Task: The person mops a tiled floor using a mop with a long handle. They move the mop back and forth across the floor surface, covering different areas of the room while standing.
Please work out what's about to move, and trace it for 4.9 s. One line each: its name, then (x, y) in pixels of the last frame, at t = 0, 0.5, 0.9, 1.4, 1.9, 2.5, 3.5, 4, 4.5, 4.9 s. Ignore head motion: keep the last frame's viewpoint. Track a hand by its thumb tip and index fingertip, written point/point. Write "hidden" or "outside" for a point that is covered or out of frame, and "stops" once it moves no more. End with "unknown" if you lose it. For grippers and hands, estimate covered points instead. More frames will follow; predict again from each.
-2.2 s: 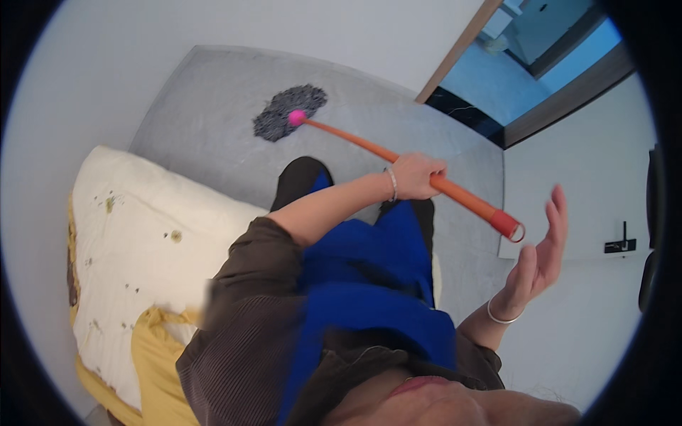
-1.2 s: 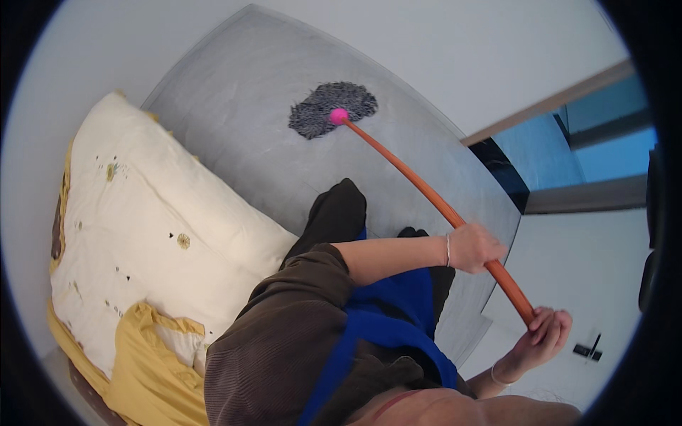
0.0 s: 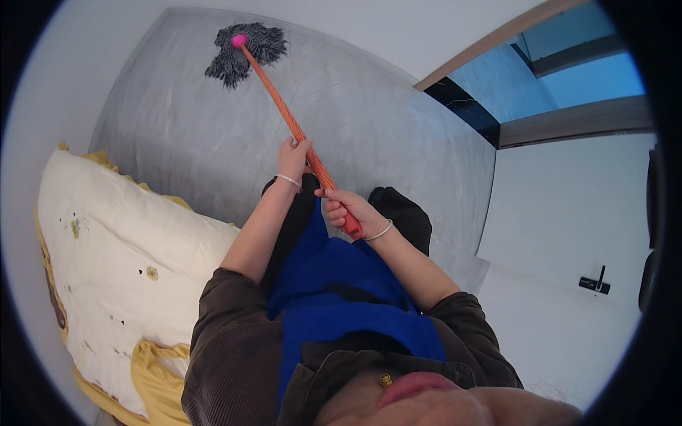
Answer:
gray string mop with orange handle: (286, 113) (358, 122) (417, 151) (462, 209) (462, 227) (424, 202) (321, 106) (362, 104) (401, 140) (453, 206)
left hand: (308, 144)/(307, 144) (389, 151)/(386, 154) (436, 203)/(433, 202) (456, 261)/(454, 258) (450, 258)/(447, 254) (427, 238)/(422, 240) (337, 136)/(335, 139) (378, 136)/(376, 140) (410, 177)/(407, 181) (453, 245)/(448, 244)
right hand: (329, 191)/(320, 194) (422, 204)/(411, 207) (458, 258)/(447, 257) (460, 309)/(451, 305) (439, 328)/(431, 326) (401, 321)/(397, 320) (342, 227)/(346, 231) (407, 217)/(405, 220) (428, 263)/(422, 262) (444, 326)/(443, 318)

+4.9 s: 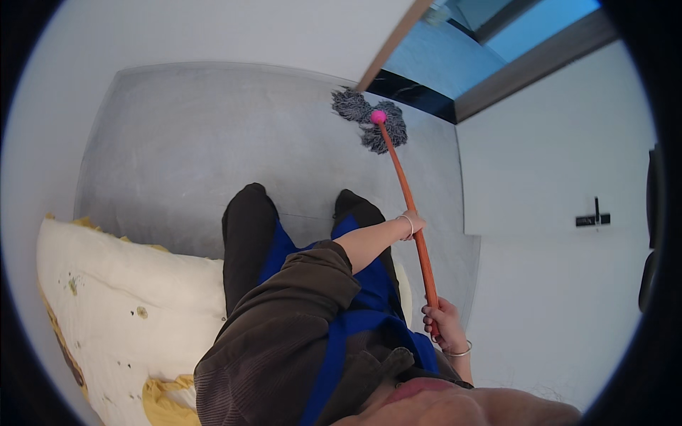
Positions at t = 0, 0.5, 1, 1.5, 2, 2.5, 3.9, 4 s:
gray string mop with orange handle: (405, 187) (394, 215) (344, 186) (294, 169) (305, 179) (355, 207) (300, 156) (294, 153)
left hand: (422, 226)/(417, 227) (408, 249)/(403, 249) (376, 220)/(371, 224) (318, 189)/(316, 191) (338, 203)/(331, 195) (395, 226)/(404, 223) (351, 177)/(359, 174) (344, 171)/(351, 168)
right hand: (426, 307)/(424, 300) (399, 340)/(402, 319) (384, 328)/(379, 305) (334, 294)/(339, 277) (379, 314)/(376, 288) (502, 330)/(506, 304) (498, 263)/(500, 249) (482, 258)/(483, 244)

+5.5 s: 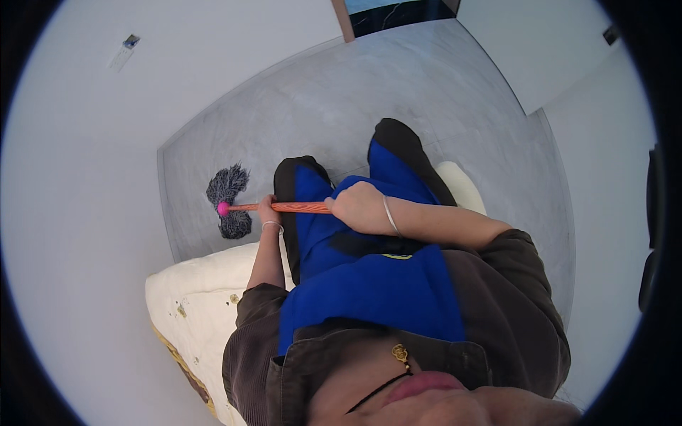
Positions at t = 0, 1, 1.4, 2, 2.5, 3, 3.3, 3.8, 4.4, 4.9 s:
gray string mop with orange handle: (254, 207) (386, 111) (470, 130) (473, 93) (412, 65) (411, 113) (441, 129) (497, 194) (493, 149) (471, 5)
left hand: (273, 201)/(274, 197) (401, 128)/(407, 126) (484, 165)/(492, 166) (511, 138)/(506, 130) (431, 92)/(429, 86) (419, 159)/(422, 156) (455, 165)/(465, 164) (421, 190)/(430, 181) (407, 188)/(413, 185) (368, 178)/(372, 168)
right hand: (343, 214)/(339, 207) (518, 178)/(517, 160) (611, 271)/(616, 260) (640, 236)/(639, 228) (465, 129)/(465, 130) (414, 196)/(413, 193) (476, 221)/(472, 223) (602, 331)/(606, 323) (611, 303)/(606, 304) (556, 44)/(564, 64)

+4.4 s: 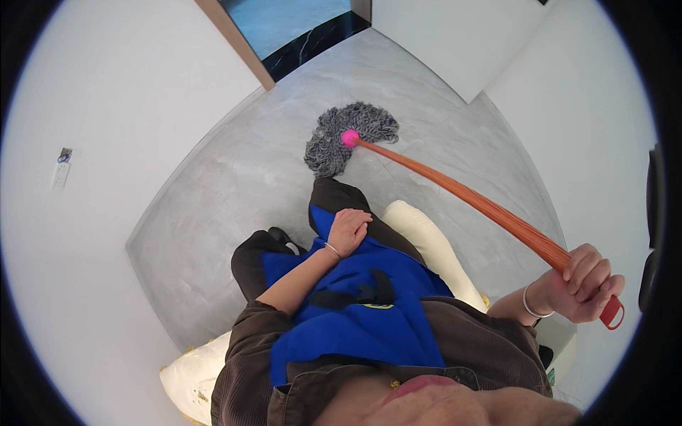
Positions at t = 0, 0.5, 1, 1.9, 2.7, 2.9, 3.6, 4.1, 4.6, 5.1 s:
gray string mop with orange handle: (437, 178) (372, 18) (279, 14) (399, 138) (404, 146) (393, 124) (337, 109) (338, 88) (371, 84) (391, 116)
left hand: (365, 226)/(369, 220) (323, 229)/(323, 218) (317, 239)/(316, 233) (310, 251)/(310, 247) (313, 254)/(313, 249) (311, 252)/(312, 248) (340, 209)/(334, 202) (330, 176)/(320, 157) (359, 176)/(359, 146) (356, 219)/(366, 186)
right hand: (604, 292)/(599, 293) (483, 32)/(496, 52) (276, 52)/(284, 45) (439, 252)/(447, 248) (424, 260)/(432, 254) (412, 220)/(419, 214) (331, 163)/(333, 162) (317, 129)/(320, 134) (349, 122)/(353, 130) (359, 151)/(362, 159)

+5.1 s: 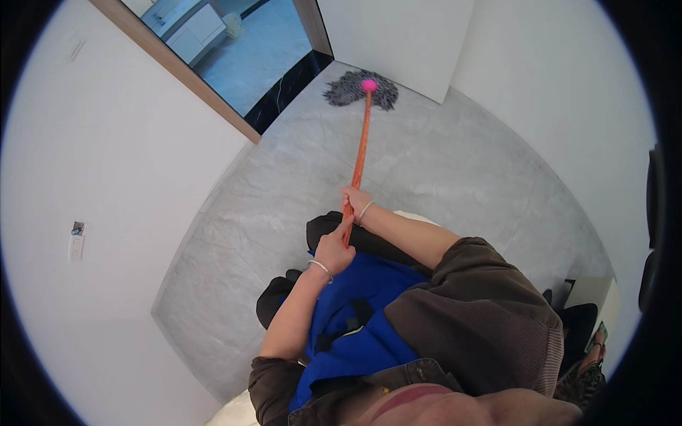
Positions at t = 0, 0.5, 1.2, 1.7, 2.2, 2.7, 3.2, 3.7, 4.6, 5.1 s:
gray string mop with orange handle: (362, 149) (232, 178) (248, 220) (235, 218) (206, 205) (218, 189) (246, 147) (244, 173) (199, 224) (201, 210)
left hand: (350, 247)/(353, 216) (185, 274)/(199, 266) (134, 331)/(142, 319) (98, 306)/(114, 312) (62, 342)/(75, 343) (89, 315)/(108, 320) (209, 229)/(213, 233) (208, 262)/(214, 266) (105, 358)/(118, 365) (97, 363)/(109, 351)
right hand: (343, 187)/(347, 194) (230, 213)/(227, 221) (308, 188)/(309, 191) (287, 198)/(288, 199) (220, 225)/(222, 226) (240, 191)/(241, 191) (249, 170)/(250, 174) (243, 194)/(246, 198) (176, 280)/(180, 282) (180, 268)/(180, 270)

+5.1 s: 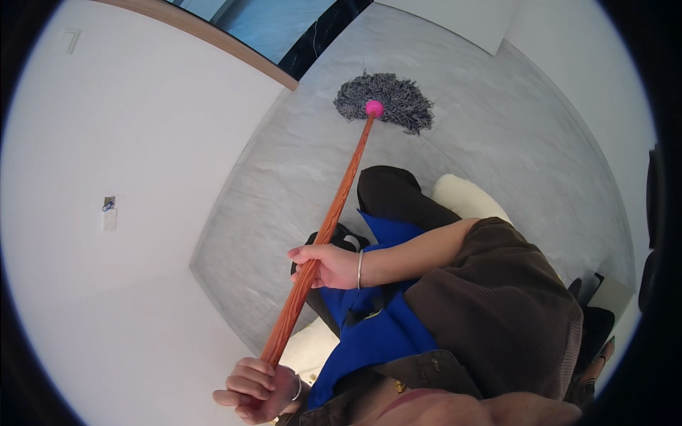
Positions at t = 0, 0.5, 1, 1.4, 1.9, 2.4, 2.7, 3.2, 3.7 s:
gray string mop with orange handle: (343, 191) (357, 129) (382, 116) (428, 128) (464, 169) (426, 125) (382, 97) (339, 88) (398, 118)
left hand: (230, 421)/(243, 401) (337, 257)/(338, 260) (421, 227)/(419, 225) (427, 229)/(429, 207) (441, 222)/(447, 207) (442, 221)/(447, 206) (441, 223)/(444, 207) (443, 220)/(444, 204) (437, 218)/(439, 205)
right hand: (296, 257)/(292, 257) (333, 154)/(333, 157) (388, 186)/(391, 190) (460, 186)/(464, 183) (546, 269)/(545, 255) (503, 203)/(504, 201) (430, 148)/(435, 149) (364, 126)/(368, 130) (460, 190)/(462, 183)

